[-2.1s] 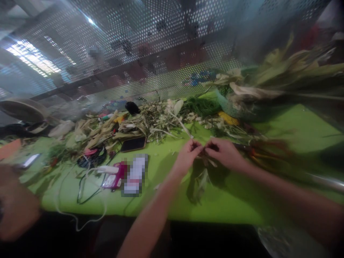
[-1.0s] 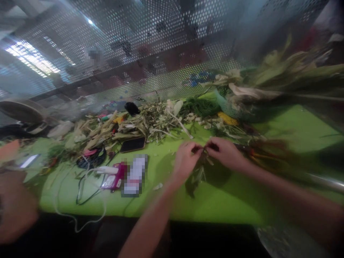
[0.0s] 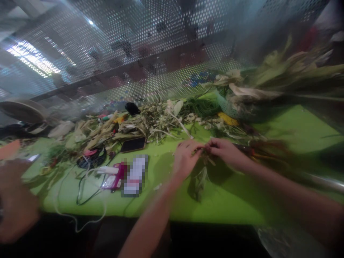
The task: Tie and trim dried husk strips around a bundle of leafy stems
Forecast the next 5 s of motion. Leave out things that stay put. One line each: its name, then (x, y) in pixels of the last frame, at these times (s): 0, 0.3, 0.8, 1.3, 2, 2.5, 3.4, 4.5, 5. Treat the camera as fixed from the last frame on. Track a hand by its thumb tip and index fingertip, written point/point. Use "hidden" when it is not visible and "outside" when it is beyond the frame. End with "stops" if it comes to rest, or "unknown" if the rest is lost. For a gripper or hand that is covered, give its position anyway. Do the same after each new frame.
tied bundle of stems and husk strips: (205, 158) (205, 158) (203, 156) (201, 154) (202, 152) (200, 154) (199, 153) stops
left hand: (202, 150)/(205, 148) (203, 150)/(204, 149) (197, 147)/(197, 147) (193, 144)/(193, 144) (208, 154)/(199, 143) (201, 146)/(202, 146) (201, 149)/(199, 149) (196, 145)/(195, 144) (197, 147)/(199, 145)
right hand: (205, 150)/(208, 151) (203, 149)/(208, 152) (206, 148)/(210, 148) (206, 148)/(205, 148) (206, 147)/(205, 147) (205, 147)/(204, 147) (205, 147)/(206, 148) (269, 155)/(263, 151) unknown

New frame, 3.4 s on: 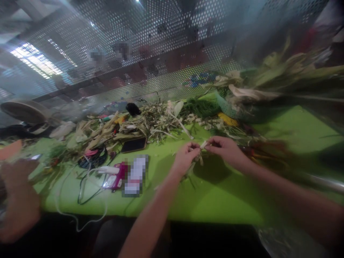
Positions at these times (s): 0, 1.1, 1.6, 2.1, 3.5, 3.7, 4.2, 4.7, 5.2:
yellow-handled scissors: (257, 153) (252, 152) hidden hidden (239, 148) (239, 148) (230, 153) (229, 155) (243, 148)
left hand: (201, 149)/(200, 149) (196, 145)/(195, 144) (198, 147)/(199, 145) (199, 148)/(200, 144) (199, 150)/(202, 146) (200, 151)/(203, 147) (201, 152)/(204, 147) (201, 151)/(203, 148) (194, 145)/(197, 140)
right hand: (205, 147)/(206, 148) (269, 155)/(263, 151) unknown

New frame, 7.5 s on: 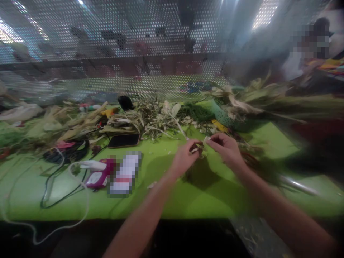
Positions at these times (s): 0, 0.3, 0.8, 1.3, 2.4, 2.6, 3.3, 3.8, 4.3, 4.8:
tied bundle of stems and husk strips: (201, 148) (202, 148) (200, 150) (200, 149) (200, 151) (200, 150) (194, 151) (190, 151) (189, 150) (192, 154)
yellow-handled scissors: (246, 156) (246, 156) (246, 156) (246, 156) (246, 156) (246, 156) (227, 156) (233, 154) (230, 160) (218, 160)
left hand: (201, 151)/(202, 145) (201, 150)/(202, 145) (202, 152)/(204, 150) (201, 148)/(202, 149) (201, 148)/(201, 148) (200, 149)/(202, 150) (198, 146)/(198, 148) (194, 143)/(195, 146) (194, 143)/(194, 146) (199, 146)/(200, 147)
right hand: (207, 141)/(209, 142) (209, 141)/(209, 142) (208, 144)/(207, 144) (204, 145)/(204, 141) (206, 146)/(204, 147) (203, 145)/(203, 142) (221, 151)/(218, 147) (243, 160)/(235, 147) (227, 170)/(221, 156) (214, 168)/(211, 159)

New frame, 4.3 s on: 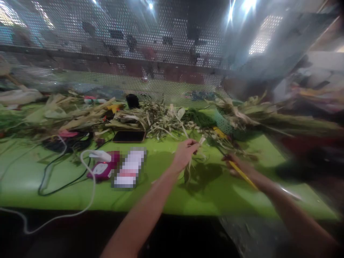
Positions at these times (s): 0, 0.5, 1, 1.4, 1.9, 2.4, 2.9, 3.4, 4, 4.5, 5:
tied bundle of stems and husk strips: (195, 150) (197, 155) (198, 154) (201, 152) (204, 150) (206, 141) (200, 140) (201, 146) (199, 146) (192, 143) (185, 137)
yellow-handled scissors: (231, 163) (220, 161) (226, 160) (229, 150) (220, 145) (229, 138) (219, 140) (217, 140) (218, 141) (218, 142) (211, 153)
left hand: (200, 144)/(199, 147) (204, 148)/(204, 149) (204, 146)/(203, 147) (203, 150)/(203, 144) (205, 151)/(202, 145) (201, 147)/(199, 147) (200, 142)/(201, 145) (203, 149)/(202, 151) (202, 147)/(201, 151) (195, 144)/(194, 144) (187, 139)/(186, 140)
right hand: (228, 171)/(222, 159) (216, 168)/(213, 161) (220, 164)/(220, 163) (222, 156)/(221, 150) (211, 152)/(212, 143) (216, 142)/(222, 136) (206, 144)/(212, 138) (206, 144)/(211, 138) (207, 147)/(210, 140) (208, 148)/(210, 141) (207, 161)/(203, 154)

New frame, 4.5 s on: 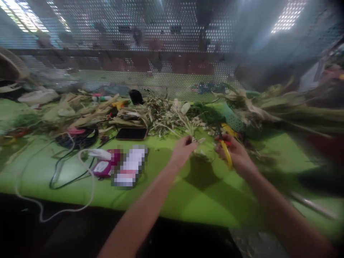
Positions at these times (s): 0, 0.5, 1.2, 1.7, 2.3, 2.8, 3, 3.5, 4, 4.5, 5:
tied bundle of stems and husk strips: (195, 142) (187, 136) (187, 136) (186, 136) (195, 143) (207, 145) (207, 151) (198, 142) (191, 135) (194, 137) (196, 139)
yellow-handled scissors: (223, 144) (216, 155) (218, 156) (218, 156) (217, 145) (226, 142) (218, 148) (225, 145) (218, 147) (211, 152) (211, 151)
left hand: (198, 143)/(197, 144) (189, 138)/(187, 139) (188, 140)/(186, 142) (188, 139)/(186, 141) (197, 138)/(194, 136) (177, 126)/(173, 122) (205, 146)/(202, 139) (200, 140)/(195, 139) (192, 135)/(189, 132) (197, 140)/(193, 138) (200, 141)/(195, 140)
right hand: (211, 149)/(215, 141) (211, 163)/(208, 154) (211, 162)/(208, 156) (211, 161)/(211, 158) (206, 151)/(210, 143) (217, 144)/(218, 136) (216, 151)/(211, 142) (214, 150)/(215, 140) (211, 152)/(211, 145) (206, 155)/(204, 150) (206, 155)/(203, 152)

